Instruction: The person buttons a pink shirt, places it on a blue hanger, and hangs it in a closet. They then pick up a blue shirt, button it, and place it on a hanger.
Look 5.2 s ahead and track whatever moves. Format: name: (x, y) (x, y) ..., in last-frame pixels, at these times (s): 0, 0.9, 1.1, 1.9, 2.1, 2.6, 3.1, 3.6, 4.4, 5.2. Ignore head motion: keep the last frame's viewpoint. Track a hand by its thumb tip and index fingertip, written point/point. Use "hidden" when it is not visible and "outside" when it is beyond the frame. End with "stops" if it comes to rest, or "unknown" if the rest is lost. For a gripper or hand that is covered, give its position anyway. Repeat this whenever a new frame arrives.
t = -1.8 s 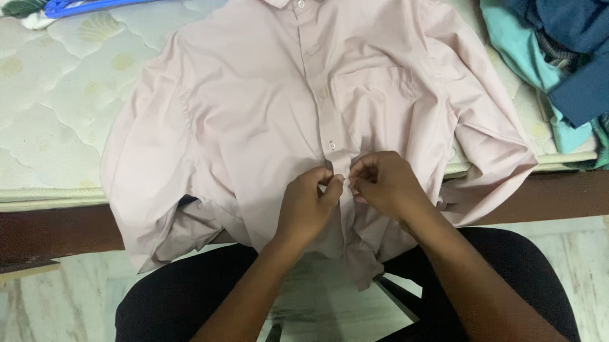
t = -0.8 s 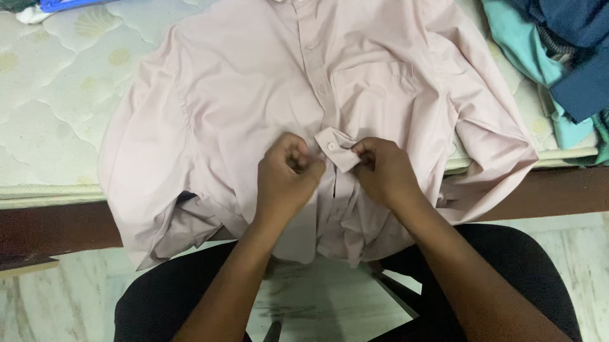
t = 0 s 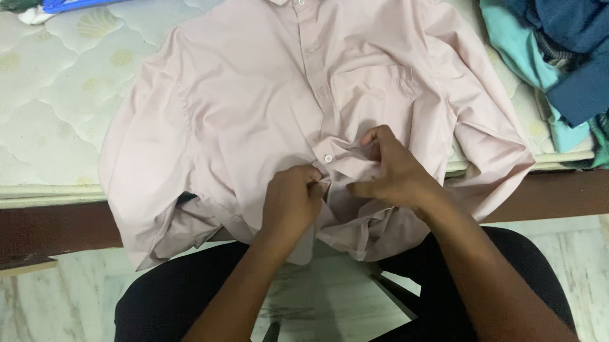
left hand: (322, 184)/(321, 181) (343, 185)/(344, 168) (342, 187)/(340, 173) (338, 186)/(340, 175) (337, 185)/(339, 174) (341, 183)/(341, 176) (341, 181)/(337, 178) (344, 181)/(341, 177) (336, 180)/(331, 176) (332, 175)/(331, 181)
right hand: (354, 186)/(363, 147) (354, 192)/(354, 181) (352, 186)/(354, 178) (346, 187)/(348, 187) (349, 187)/(352, 188) (350, 184)/(352, 189) (353, 186)/(346, 180) (346, 185)/(347, 182) (343, 187)/(345, 187) (342, 181)/(345, 183)

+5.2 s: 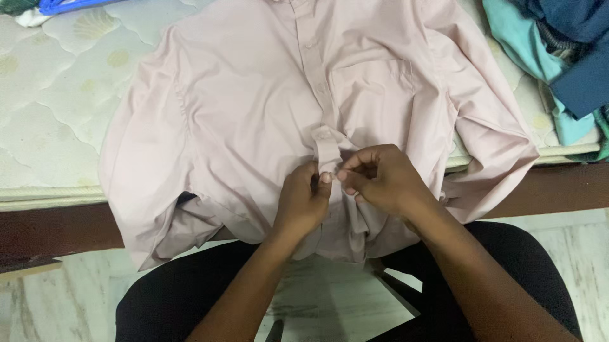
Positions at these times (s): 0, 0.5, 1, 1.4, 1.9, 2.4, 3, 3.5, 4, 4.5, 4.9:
left hand: (330, 172)/(329, 178) (333, 173)/(338, 182) (319, 145)/(325, 155) (306, 123)/(313, 127) (329, 172)/(309, 152) (310, 164)/(306, 163) (306, 177)/(302, 152) (298, 184)/(305, 174) (304, 189)/(305, 186) (309, 201)/(305, 195) (319, 202)/(317, 199)
right hand: (340, 178)/(343, 180) (340, 177)/(342, 179) (333, 186)/(344, 181) (311, 192)/(328, 184) (333, 178)/(341, 169) (357, 163)/(351, 166) (373, 137)/(368, 145) (364, 143)/(359, 148) (331, 190)/(353, 189) (329, 203)/(340, 202) (332, 198)/(338, 199)

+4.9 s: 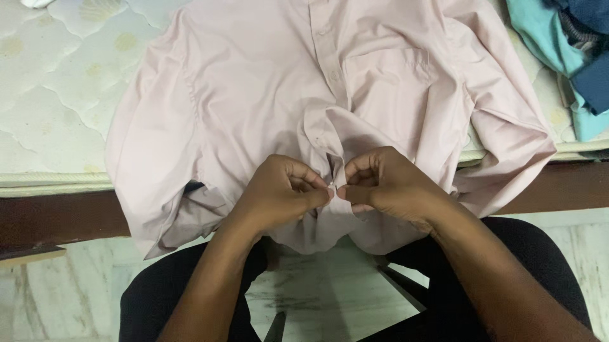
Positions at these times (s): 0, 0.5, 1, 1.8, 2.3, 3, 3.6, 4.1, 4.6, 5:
pink button-up shirt: (329, 105) (329, 105) (328, 104) (329, 105) (329, 105) (328, 105) (326, 103) (322, 99) (322, 99) (322, 91)
left hand: (326, 198)/(324, 196) (326, 194)/(330, 192) (325, 192)/(328, 200) (331, 191)/(331, 198) (334, 181)/(330, 191) (330, 182)/(327, 196) (333, 177)/(324, 183) (258, 105)/(258, 108) outside outside
right hand: (339, 195)/(345, 196) (339, 195)/(340, 191) (339, 195)/(338, 191) (343, 194)/(339, 187) (339, 196)/(338, 188) (337, 197)/(335, 190) (350, 182)/(345, 175) (367, 122)/(363, 108) (358, 105)/(355, 81) (366, 102)/(363, 80)

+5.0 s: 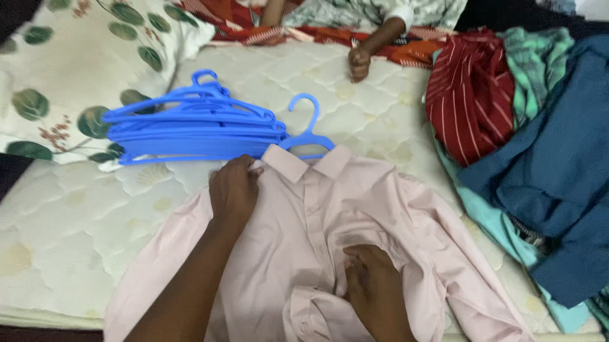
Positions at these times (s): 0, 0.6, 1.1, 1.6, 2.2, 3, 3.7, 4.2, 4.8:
pink button-up shirt: (316, 261) outside hidden hidden hidden hidden hidden hidden hidden
blue plastic hanger: (308, 138) (322, 81) outside hidden outside outside outside hidden hidden
left hand: (257, 171)/(254, 165) (134, 163)/(123, 125) outside outside outside outside outside unknown
right hand: (352, 270)/(348, 252) (414, 216)/(483, 132) outside unknown

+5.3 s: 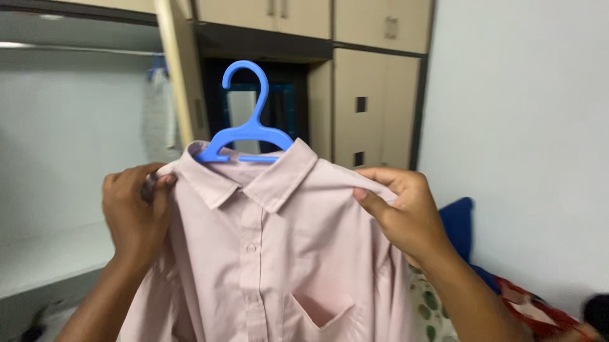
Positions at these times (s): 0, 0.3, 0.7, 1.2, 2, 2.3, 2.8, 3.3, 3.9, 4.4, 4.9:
pink button-up shirt: (271, 258) (230, 260) (166, 220) (129, 185) (161, 158) (169, 153) (180, 158) (187, 159) (200, 169) (191, 194) (191, 194)
blue plastic hanger: (252, 130) (212, 124) (143, 105) (117, 91) (155, 77) (161, 75) (176, 83) (177, 89) (190, 92) (200, 109) hidden
left hand: (169, 178)/(163, 173) (142, 176)/(124, 159) (108, 149)/(100, 131) (99, 127)/(100, 116) (139, 110)/(136, 100) (154, 107)/(151, 97) (179, 106)/(176, 94) (178, 114)/(175, 103) (193, 140)/(196, 125) (187, 164)/(186, 153) (146, 248)/(156, 233)
right hand: (351, 189)/(342, 180) (301, 175)/(295, 167) (209, 152)/(208, 146) (157, 128)/(160, 125) (179, 107)/(181, 103) (181, 101)/(186, 99) (198, 109)/(202, 105) (196, 112)/(202, 106) (214, 124)/(226, 126) (213, 164)/(237, 162) (164, 246)/(184, 239)

